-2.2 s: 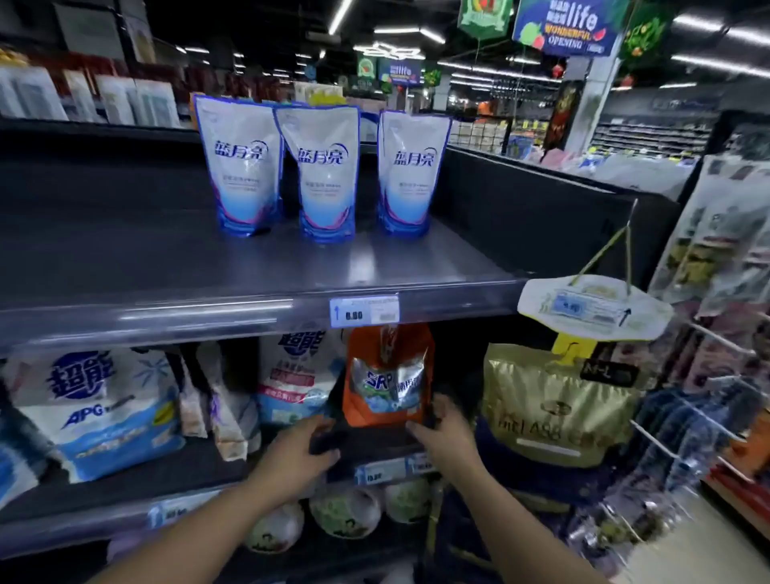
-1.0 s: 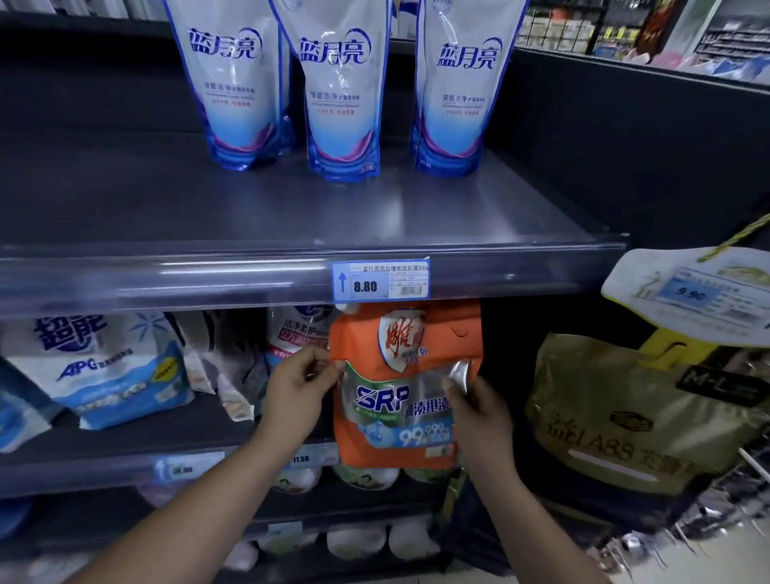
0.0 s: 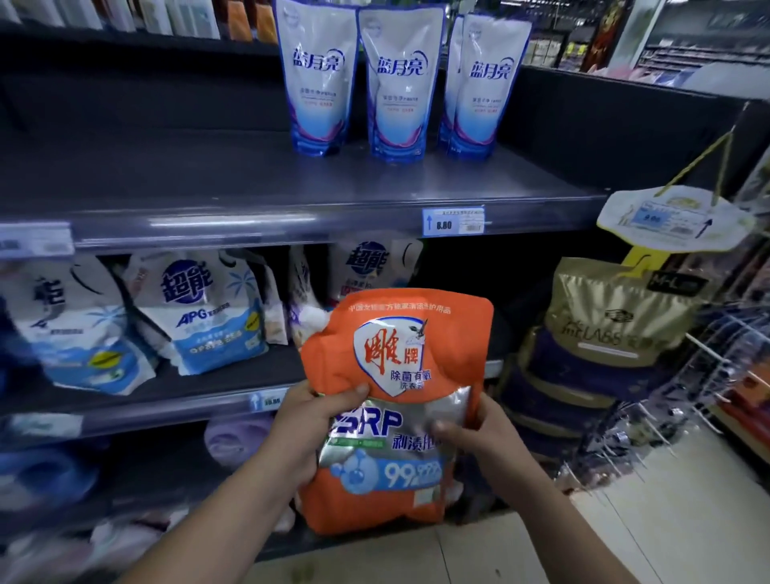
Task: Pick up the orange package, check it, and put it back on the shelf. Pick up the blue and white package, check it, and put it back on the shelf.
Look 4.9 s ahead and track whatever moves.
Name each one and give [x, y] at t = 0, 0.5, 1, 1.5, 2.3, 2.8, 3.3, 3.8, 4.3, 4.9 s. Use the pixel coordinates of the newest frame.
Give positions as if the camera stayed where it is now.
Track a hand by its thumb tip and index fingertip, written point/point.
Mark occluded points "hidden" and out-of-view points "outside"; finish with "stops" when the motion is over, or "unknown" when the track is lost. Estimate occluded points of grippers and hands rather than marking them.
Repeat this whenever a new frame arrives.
orange detergent pouch: [391, 409] [417, 399] [453, 327] [458, 304] [454, 298] [479, 293] [487, 288] [493, 289] stops
blue and white pouch with green edge: [371, 275] [371, 275] [371, 275] [371, 275] [371, 275] [371, 275] [371, 275] [371, 275] [377, 290] [394, 297]
left hand: [371, 396]/[370, 389] [360, 348]/[378, 368] [402, 300]/[409, 310] [440, 350]/[416, 323] [432, 324]/[427, 320] [455, 325]/[442, 308] [458, 331]/[442, 304] [385, 350]/[377, 327] [350, 373]/[354, 359] [339, 360]/[328, 327]
right hand: [422, 430]/[424, 390] [448, 389]/[442, 390] [477, 333]/[471, 335] [474, 311]/[470, 316] [464, 338]/[489, 301] [482, 336]/[504, 304] [487, 330]/[513, 301] [402, 343]/[413, 329] [380, 306]/[388, 302] [406, 320]/[412, 323]

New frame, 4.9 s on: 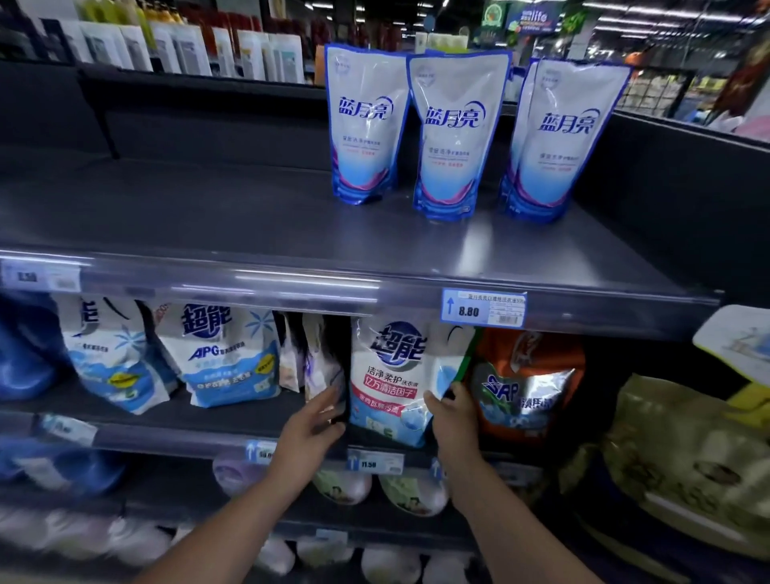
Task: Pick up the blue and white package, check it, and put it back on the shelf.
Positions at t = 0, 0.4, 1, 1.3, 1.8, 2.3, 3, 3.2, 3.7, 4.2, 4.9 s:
blue and white pouch with green edge: [404, 377] [411, 413] [395, 461] [399, 468] [406, 462] [413, 474] [408, 444] [404, 412] [402, 383] [406, 379] [405, 374]
left hand: [336, 431]/[333, 389] [372, 435]/[369, 403] [383, 468]/[383, 436] [392, 456]/[386, 430] [368, 504]/[350, 424] [365, 493]/[348, 428] [366, 459]/[359, 437] [364, 423]/[359, 407] [368, 391]/[360, 378] [389, 436]/[357, 374] [392, 425]/[355, 368]
right hand: [425, 395]/[432, 400] [436, 426]/[437, 408] [454, 484]/[469, 451] [419, 482]/[432, 438] [423, 472]/[425, 443] [433, 513]/[463, 444] [435, 459]/[452, 427] [429, 425]/[443, 399] [425, 395]/[439, 376] [395, 443]/[446, 376] [403, 427]/[438, 377]

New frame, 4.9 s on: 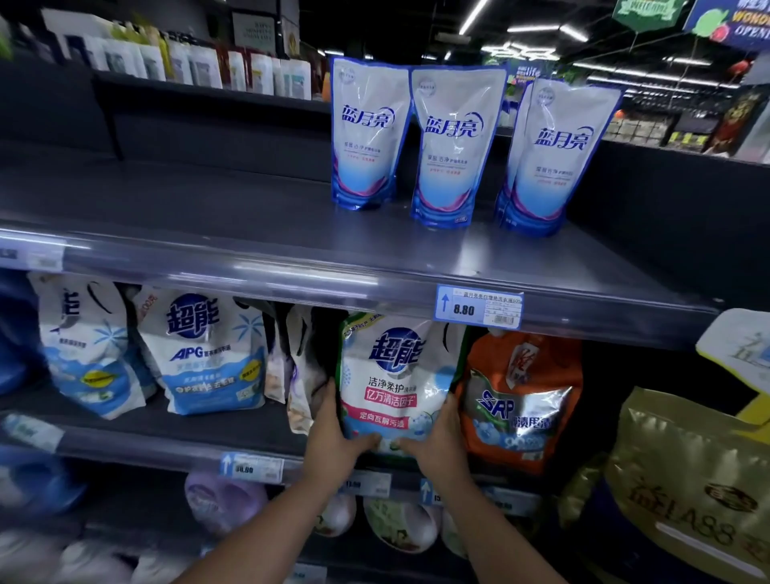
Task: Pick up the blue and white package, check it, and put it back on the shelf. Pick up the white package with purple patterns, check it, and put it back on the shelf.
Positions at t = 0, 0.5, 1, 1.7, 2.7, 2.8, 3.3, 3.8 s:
white pouch with purple pattern: [303, 370] [303, 370] [290, 374] [266, 500] [207, 476] [205, 478] [183, 473] [218, 447]
left hand: [381, 439]/[345, 377] [268, 468]/[274, 433] [188, 472]/[206, 445] [200, 545]/[257, 490] [156, 448]/[83, 349] [153, 445]/[84, 347] [145, 447]/[147, 353] [170, 520]/[184, 431]
right hand: [393, 443]/[431, 391] [309, 419]/[330, 398] [310, 375]/[300, 403] [314, 465]/[307, 456] [252, 512]/[289, 451] [250, 511]/[286, 451] [232, 498]/[244, 459] [264, 453]/[270, 433]

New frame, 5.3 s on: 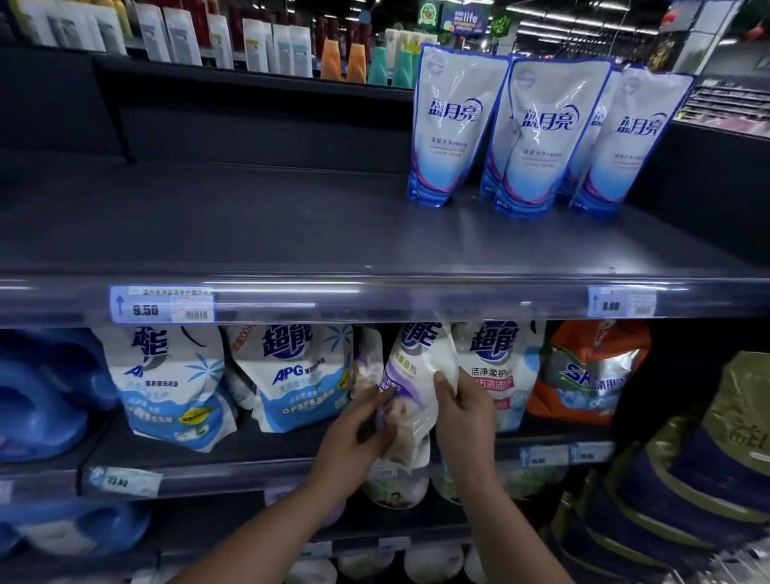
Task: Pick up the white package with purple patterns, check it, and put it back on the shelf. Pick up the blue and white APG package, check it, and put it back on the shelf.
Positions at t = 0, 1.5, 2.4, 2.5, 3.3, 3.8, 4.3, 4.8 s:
white pouch with purple pattern: [416, 391] [407, 375] stops
blue and white APG pouch: [295, 373] [294, 372] [290, 386] [284, 391] [159, 550] outside outside [254, 516]
left hand: [393, 423]/[394, 387] [290, 395]/[258, 381] [278, 402]/[274, 386] [275, 400]/[272, 380] [134, 525]/[142, 508] outside [210, 564]/[215, 541] [222, 519]/[212, 483]
right hand: [442, 375]/[442, 406] [334, 425]/[328, 389] [331, 412]/[338, 387] [336, 406]/[344, 387] [227, 555]/[239, 510] outside/[280, 561] [301, 569]/[292, 549] [300, 500]/[299, 471]

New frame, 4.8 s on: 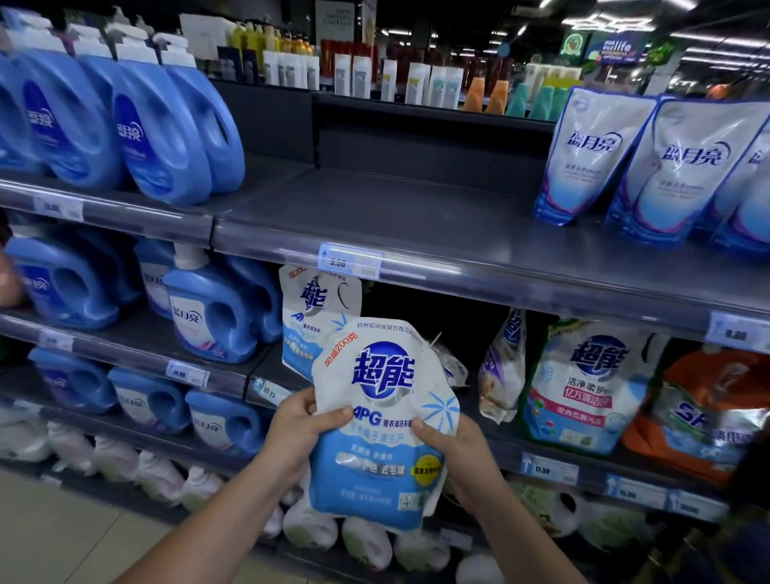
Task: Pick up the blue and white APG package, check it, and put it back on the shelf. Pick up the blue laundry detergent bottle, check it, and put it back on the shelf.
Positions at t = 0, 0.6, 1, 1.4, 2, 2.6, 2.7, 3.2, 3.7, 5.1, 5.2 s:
blue and white APG pouch: [381, 421] [422, 366] [431, 354] stops
blue detergent bottle with white label: [209, 311] [209, 311] [209, 311] [209, 311] [209, 311] [209, 311] [209, 311] [209, 311] [208, 312] [42, 391] [41, 384]
left hand: [355, 421]/[347, 398] [397, 360]/[381, 342] [407, 348]/[394, 333] [396, 357]/[384, 345] [286, 367]/[280, 353] [294, 341]/[288, 326] [292, 344]/[284, 334] [256, 335]/[262, 340] [187, 321]/[182, 299] outside/[24, 335] outside/[28, 333]
right hand: [411, 425]/[408, 410] [449, 371]/[450, 362] [452, 353]/[452, 348] [451, 366]/[457, 358] [339, 372]/[349, 350] [325, 335]/[345, 346] [330, 336]/[344, 352] [338, 348]/[345, 361] [227, 319]/[245, 305] [109, 353]/[106, 376] [104, 348]/[106, 379]

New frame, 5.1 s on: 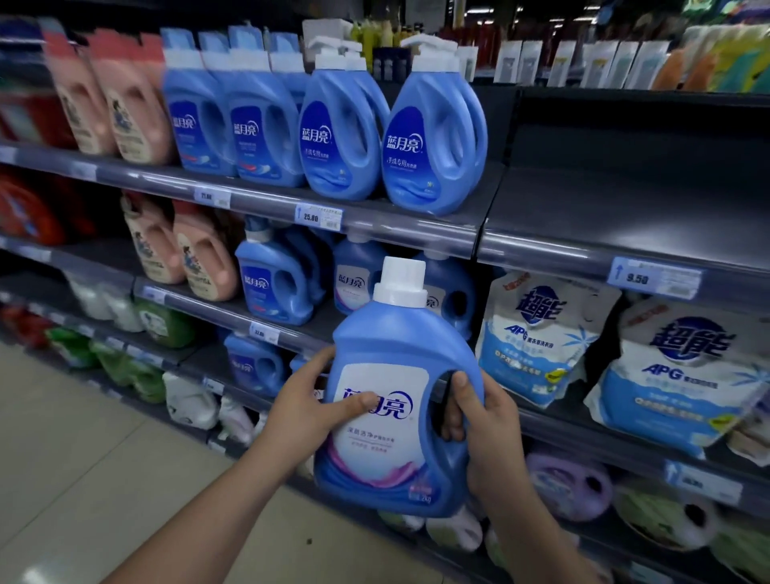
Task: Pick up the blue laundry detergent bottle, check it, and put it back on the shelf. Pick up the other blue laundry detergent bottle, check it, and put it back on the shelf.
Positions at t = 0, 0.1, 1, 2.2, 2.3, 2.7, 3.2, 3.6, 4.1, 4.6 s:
blue detergent bottle with white label: [395, 403] [388, 396] [292, 316] [313, 361] [328, 361] [397, 321] [407, 317] [403, 313] [393, 313] [393, 313]
left hand: [373, 397]/[355, 346] [358, 400]/[347, 342] [245, 335]/[262, 266] [280, 359]/[295, 322] [299, 360]/[312, 322] [369, 328]/[373, 295] [379, 330]/[379, 294] [367, 321]/[368, 294] [237, 282]/[226, 265] [248, 285]/[253, 254]
right hand: [454, 372]/[451, 394] [450, 366]/[446, 396] [291, 372]/[362, 304] [316, 368]/[369, 328] [331, 371]/[381, 332] [396, 328]/[441, 292] [423, 329]/[434, 298] [417, 314]/[437, 296] [276, 286]/[309, 270] [266, 288]/[284, 276]

